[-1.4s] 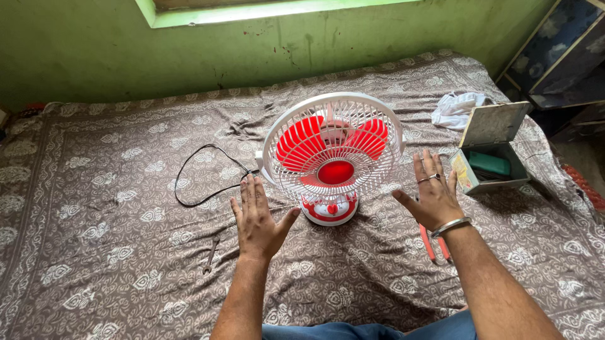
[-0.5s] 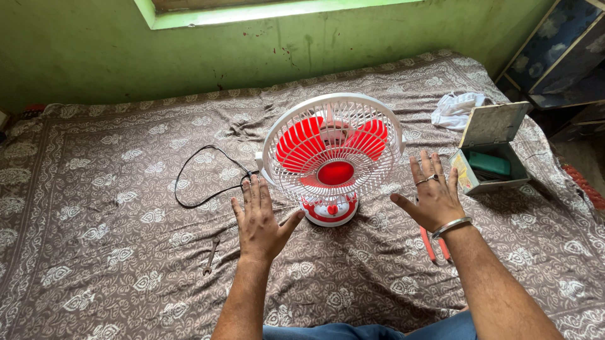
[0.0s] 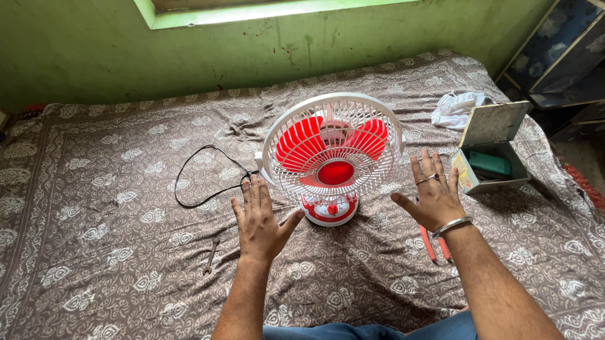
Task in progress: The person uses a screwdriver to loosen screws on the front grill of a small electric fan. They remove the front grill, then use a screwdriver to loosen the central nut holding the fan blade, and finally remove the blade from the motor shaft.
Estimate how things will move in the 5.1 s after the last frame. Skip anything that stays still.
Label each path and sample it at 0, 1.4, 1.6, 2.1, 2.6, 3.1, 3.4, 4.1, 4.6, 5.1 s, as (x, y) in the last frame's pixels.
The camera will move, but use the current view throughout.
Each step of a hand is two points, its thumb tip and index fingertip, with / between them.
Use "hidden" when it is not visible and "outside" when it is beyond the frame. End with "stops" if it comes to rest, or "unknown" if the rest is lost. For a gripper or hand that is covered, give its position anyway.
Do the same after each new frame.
small yellow screwdriver: hidden (444, 230) (444, 230) (444, 230) (444, 230) (444, 230) (439, 221) (427, 178) (437, 213) hidden
left hand: (303, 214)/(260, 180) (315, 218)/(274, 186) (315, 219)/(275, 190) (313, 226)/(277, 202) (312, 228)/(281, 208) (312, 227)/(282, 206) (314, 227)/(283, 206) (311, 224)/(278, 203) stops
right hand: (392, 198)/(414, 157) (421, 179)/(441, 160) (428, 181)/(444, 171) (423, 223)/(434, 212) (450, 232)/(463, 213) (449, 223)/(451, 215) (440, 231)/(444, 225) (428, 189)/(431, 185) (441, 221)/(443, 214) (416, 227)/(432, 223)

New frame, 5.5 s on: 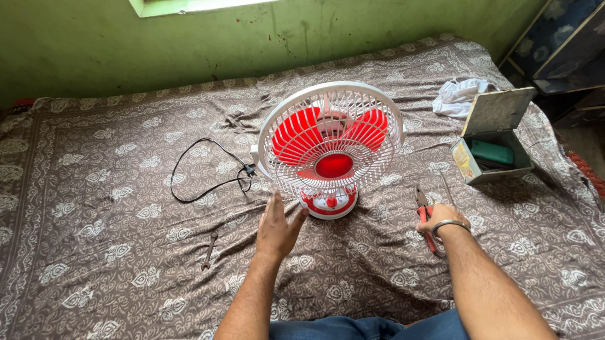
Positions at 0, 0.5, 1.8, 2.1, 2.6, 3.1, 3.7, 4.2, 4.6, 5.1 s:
red and white table fan: (331, 150) (331, 150) (328, 160) stops
left hand: (307, 210)/(273, 190) (281, 198)/(263, 176) (269, 198)/(256, 177) (257, 195)/(246, 183) (260, 195)/(274, 191) (262, 195)/(275, 194) (259, 190)/(275, 203) (259, 190)/(281, 198) (256, 189)/(278, 206) (255, 190)/(277, 206)
right hand: (417, 229)/(432, 213) (402, 158)/(416, 136) (402, 167)/(408, 149) (405, 166)/(405, 145) (396, 163)/(400, 142) (398, 155)/(399, 145) (402, 154)/(411, 132) (395, 157)/(400, 130) (401, 152)/(400, 129) (405, 149)/(400, 130)

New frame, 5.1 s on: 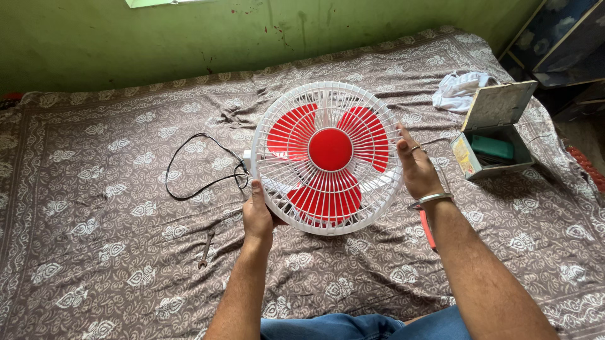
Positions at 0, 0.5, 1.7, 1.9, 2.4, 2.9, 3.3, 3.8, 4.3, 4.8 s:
small yellow screwdriver: hidden hidden (440, 213) (439, 212) (450, 180) (457, 154) (421, 177) (411, 182) (398, 189) (420, 177)
left hand: (253, 186)/(275, 202) (252, 185)/(268, 196) (244, 189)/(263, 192) (245, 192)/(264, 196) (251, 194)/(262, 187) (259, 200)/(281, 186) (277, 214)/(296, 194) (320, 218)/(297, 198) (324, 220)/(297, 203) (319, 219)/(295, 202)
right hand: (405, 143)/(399, 124) (400, 145)/(399, 126) (439, 207)/(440, 205) (439, 217)/(441, 210) (445, 185)/(453, 183) (453, 154)/(456, 146) (419, 180)/(416, 172) (408, 189)/(407, 165) (395, 198)/(396, 173) (414, 183)/(418, 161)

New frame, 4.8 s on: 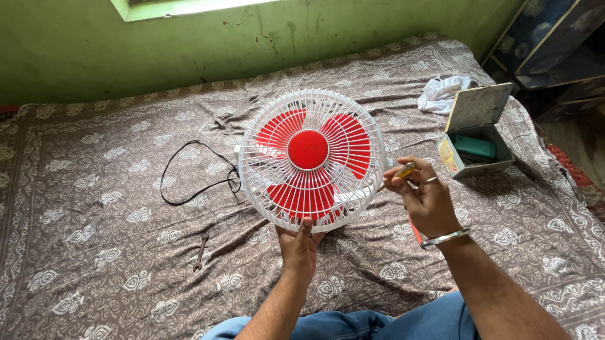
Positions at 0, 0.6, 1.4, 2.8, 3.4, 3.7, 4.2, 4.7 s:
small yellow screwdriver: (400, 175) (399, 175) (396, 177) (416, 163) (420, 165) (421, 164) (419, 164) (405, 168)
right hand: (395, 181)/(398, 160) (397, 183)/(400, 157) (391, 185)/(397, 167) (414, 168)/(423, 149) (417, 168)/(434, 155) (417, 167)/(435, 155) (413, 167)/(430, 156) (398, 175)/(408, 161)

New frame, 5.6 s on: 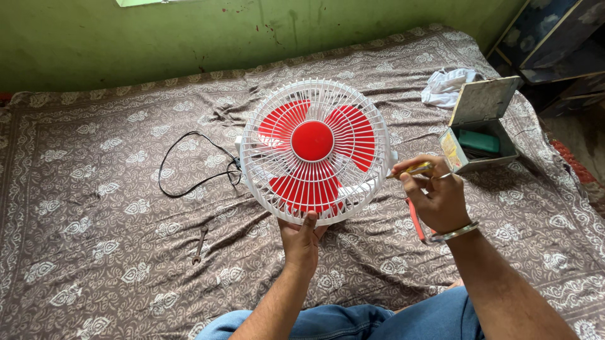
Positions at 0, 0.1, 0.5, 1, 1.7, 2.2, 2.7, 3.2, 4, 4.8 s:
small yellow screwdriver: (411, 171) (407, 175) (399, 179) (395, 181) (398, 179) (400, 179) (402, 179) (404, 177) (409, 179) (402, 183)
left hand: (312, 212)/(287, 196) (311, 212)/(287, 197) (312, 213)/(286, 197) (310, 211)/(286, 198) (321, 217)/(311, 205) (329, 215)/(342, 215) (326, 214)/(339, 214) (326, 215)/(339, 215) (328, 216)/(341, 216) (333, 216)/(343, 215)
right hand: (403, 176)/(409, 162) (398, 180)/(403, 167) (391, 187)/(394, 173) (387, 188)/(392, 173) (389, 187)/(394, 172) (390, 189)/(398, 172) (396, 185)/(405, 173) (399, 183)/(407, 171) (410, 186)/(409, 176) (395, 191)/(402, 177)

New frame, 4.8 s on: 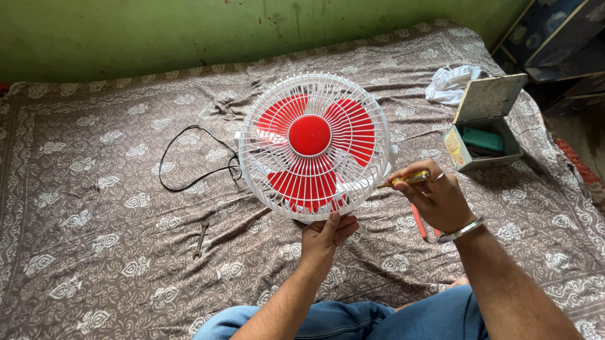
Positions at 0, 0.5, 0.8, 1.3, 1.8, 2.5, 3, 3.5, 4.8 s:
small yellow screwdriver: (406, 179) (397, 185) (398, 180) (391, 193) (401, 206) (403, 208) (400, 204) (397, 203) (379, 185)
right hand: (398, 187)/(405, 173) (388, 192)/(396, 176) (386, 187)/(395, 163) (382, 196)/(396, 185) (393, 212)/(400, 200) (393, 213)/(400, 202) (393, 210)/(402, 201) (392, 209)/(399, 201) (374, 193)/(378, 169)

